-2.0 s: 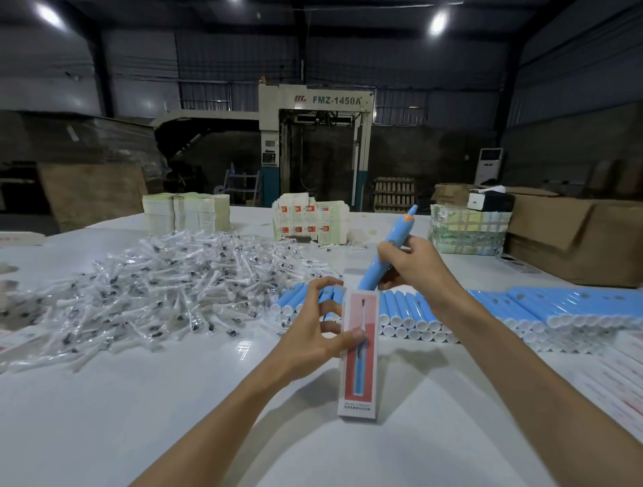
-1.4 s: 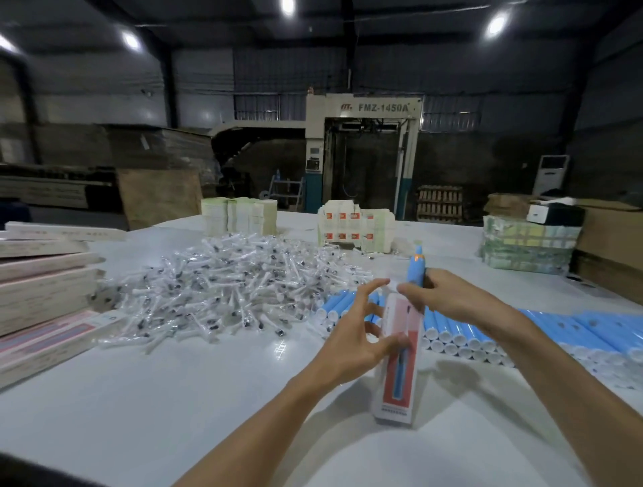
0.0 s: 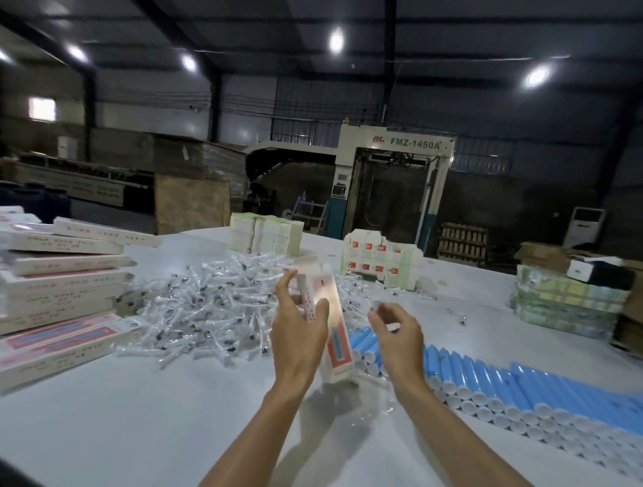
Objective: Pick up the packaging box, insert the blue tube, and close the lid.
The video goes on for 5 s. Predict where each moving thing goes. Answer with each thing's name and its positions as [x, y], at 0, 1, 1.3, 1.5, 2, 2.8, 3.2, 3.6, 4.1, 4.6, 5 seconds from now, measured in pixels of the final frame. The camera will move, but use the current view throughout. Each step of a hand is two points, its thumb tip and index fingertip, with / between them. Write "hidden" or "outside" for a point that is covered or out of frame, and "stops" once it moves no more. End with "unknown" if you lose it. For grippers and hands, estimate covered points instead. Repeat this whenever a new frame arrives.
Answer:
pink and white toothbrush box: [328, 323] [474, 422] [475, 423] [459, 412] [454, 411] [462, 441] [455, 436] [455, 433] [455, 433] [455, 437] [435, 380]
wrapped white brush head: [380, 309] [492, 335] hidden hidden hidden hidden hidden hidden hidden hidden hidden
left hand: [323, 298]/[296, 270] [477, 388]/[457, 330] [480, 389]/[446, 331] [467, 378]/[433, 329] [457, 373]/[440, 331] [476, 394]/[455, 348] [466, 390]/[452, 347] [467, 391]/[447, 343] [467, 389]/[447, 335] [464, 392]/[449, 353] [431, 369]/[404, 342]
right hand: [369, 312]/[370, 307] [482, 338]/[494, 323] [467, 344]/[467, 343] [479, 340]/[475, 327] [463, 357]/[460, 339] [484, 348]/[471, 340] [482, 343]/[465, 339] [475, 355]/[465, 348] [480, 359]/[464, 354] [464, 365]/[455, 357] [430, 404]/[447, 373]

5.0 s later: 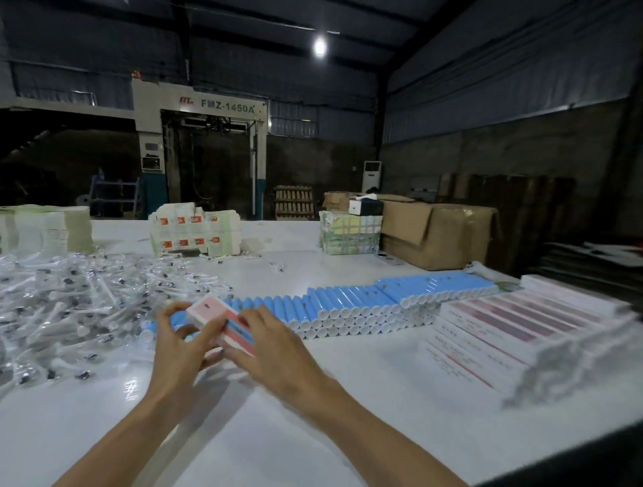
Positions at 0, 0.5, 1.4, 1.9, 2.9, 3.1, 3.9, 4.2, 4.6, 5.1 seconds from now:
pink and white toothbrush box: [226, 326] [444, 262] [519, 298] hidden hidden hidden hidden hidden hidden hidden
pink and white toothbrush box: hidden hidden hidden outside outside outside [223, 339] [223, 351] stops
blue tube handle: hidden hidden hidden hidden hidden hidden hidden hidden [314, 300] [291, 238]
left hand: [224, 319]/[193, 304] [240, 336]/[234, 315] [248, 346]/[258, 337] [89, 353]/[106, 341] outside outside [219, 305]/[208, 300] [230, 317]/[193, 285] [231, 324]/[201, 301] [239, 320]/[208, 299]
right hand: [224, 348]/[238, 316] [454, 274]/[454, 258] [467, 266]/[463, 265] [186, 344]/[178, 348] [171, 367]/[155, 374] [165, 366]/[155, 373] [311, 292]/[311, 289] [321, 307]/[318, 299] [316, 301]/[314, 299] [281, 246]/[277, 250]

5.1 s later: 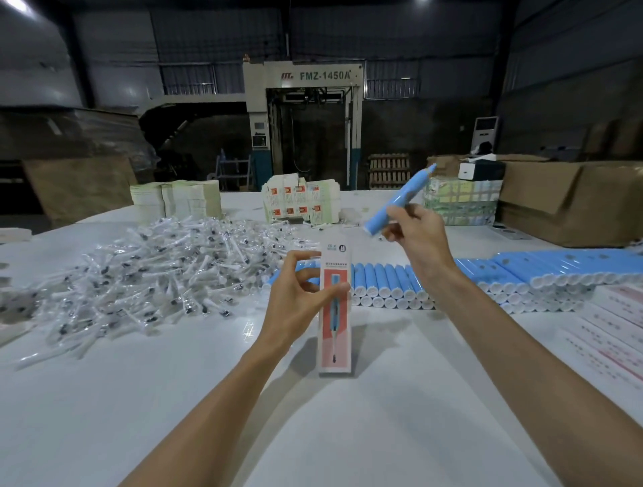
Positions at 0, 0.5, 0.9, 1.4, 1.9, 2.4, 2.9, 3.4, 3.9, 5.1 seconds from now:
pink and white toothbrush box: [336, 306] [327, 295] [326, 316] [343, 324] [334, 326] [216, 288] [159, 288] [211, 297] [349, 306] [337, 306]
blue tube handle: [399, 202] [377, 211] [379, 217] [374, 221] [346, 243] hidden hidden hidden hidden hidden
wrapped white brush head: hidden hidden hidden hidden hidden hidden [227, 300] [311, 258] [392, 211] hidden
left hand: [347, 281]/[318, 259] [319, 264]/[317, 239] [354, 275]/[337, 269] [344, 274]/[324, 242] [347, 274]/[337, 247] [231, 242]/[215, 215] [172, 255]/[146, 247] [215, 258]/[196, 248] [354, 265]/[331, 249] [342, 264]/[321, 243]
right hand: [388, 210]/[384, 214] [366, 214]/[359, 219] [366, 221]/[363, 223] [364, 229]/[364, 229] [343, 248]/[362, 277] [302, 246]/[297, 249] [223, 304]/[231, 313] [302, 259]/[308, 257] [409, 209]/[408, 202] [340, 250]/[338, 231]

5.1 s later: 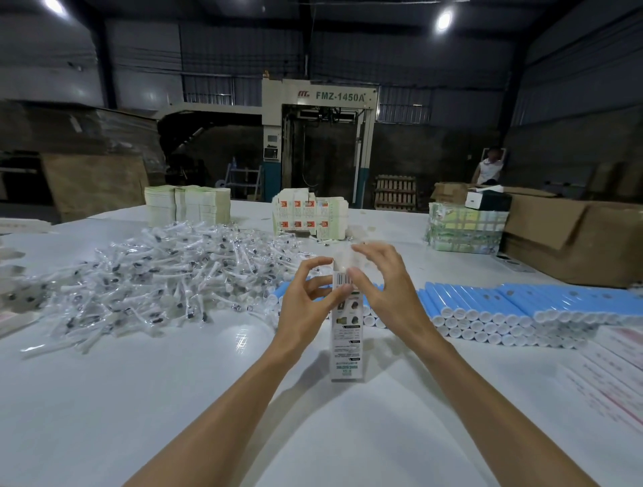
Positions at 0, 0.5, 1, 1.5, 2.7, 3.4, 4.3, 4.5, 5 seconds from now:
pink and white toothbrush box: [348, 323] [348, 329] [351, 339] [353, 348] [352, 353] [349, 351] [553, 276] outside outside
left hand: [351, 283]/[332, 260] [348, 281]/[344, 262] [352, 289]/[348, 277] [361, 297]/[359, 285] [366, 304]/[351, 276] [357, 297]/[349, 285] [365, 320]/[374, 311] [374, 340]/[391, 337] [368, 346]/[390, 342]
right hand: [351, 268]/[350, 250] [360, 285]/[358, 268] [363, 290]/[357, 287] [379, 266]/[365, 274] [368, 288]/[365, 285] [364, 292]/[357, 282] [559, 274]/[558, 272] outside outside

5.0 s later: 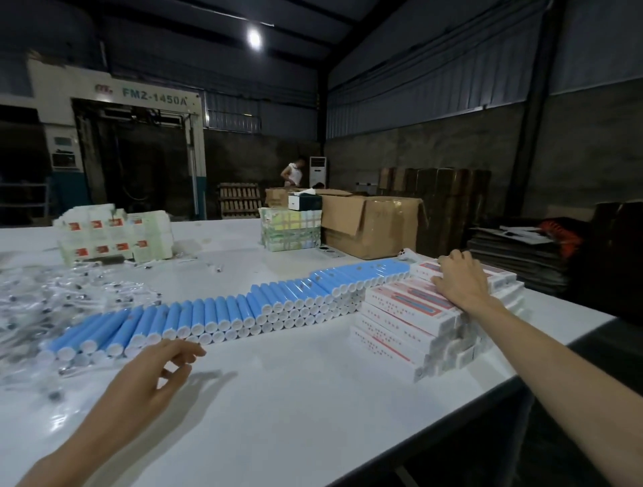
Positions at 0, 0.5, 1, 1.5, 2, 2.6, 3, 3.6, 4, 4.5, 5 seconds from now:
pink and white toothbrush box: hidden hidden hidden hidden outside [84, 363] [57, 380] [25, 382] [36, 380] [18, 390] [3, 392]
blue tube handle: hidden hidden hidden hidden hidden hidden [255, 301] [203, 234] [145, 239] [144, 254] hidden
left hand: [181, 372]/[201, 359] [116, 364]/[132, 354] outside outside outside [130, 324]/[107, 305] [139, 333]/[90, 310] [126, 324]/[87, 311] [131, 326]/[89, 304] [131, 326]/[86, 305] [115, 323]/[67, 306]
right hand: [434, 273]/[442, 261] [155, 329]/[147, 336] outside outside [18, 371]/[1, 378] [265, 291]/[264, 290] [265, 300]/[258, 303] [194, 254]/[200, 265] [124, 264]/[130, 254] [120, 263]/[134, 265] [117, 278]/[114, 276]

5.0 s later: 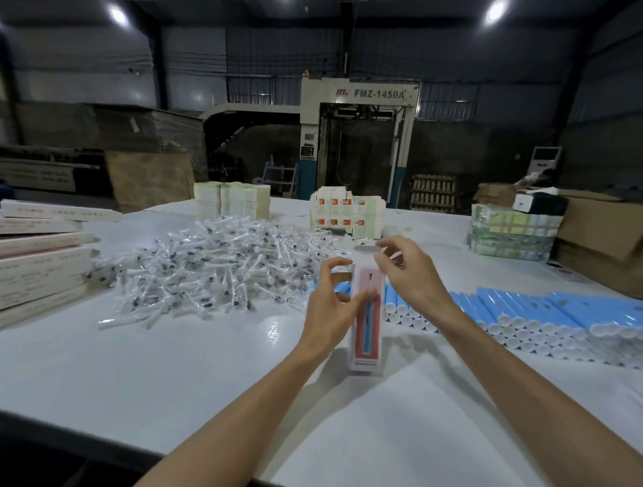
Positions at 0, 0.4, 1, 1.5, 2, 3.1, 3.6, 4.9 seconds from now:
pink and white toothbrush box: [367, 316] [262, 278] [229, 279] [321, 291] [392, 318] [394, 320] [394, 321] [400, 336]
wrapped white brush head: hidden hidden [260, 299] [391, 269] [440, 251] [404, 250] [399, 265] hidden
left hand: [376, 286]/[348, 262] [265, 247]/[244, 229] [229, 253]/[211, 237] [318, 260]/[299, 243] [390, 287]/[369, 268] [396, 286]/[371, 268] [395, 286]/[373, 268] [400, 292]/[390, 272]
right hand: [380, 250]/[376, 247] [299, 289]/[297, 286] [253, 303]/[259, 304] [373, 275]/[377, 274] [445, 240]/[469, 233] [405, 234]/[416, 228] [395, 260]/[399, 254] [424, 263]/[416, 260]

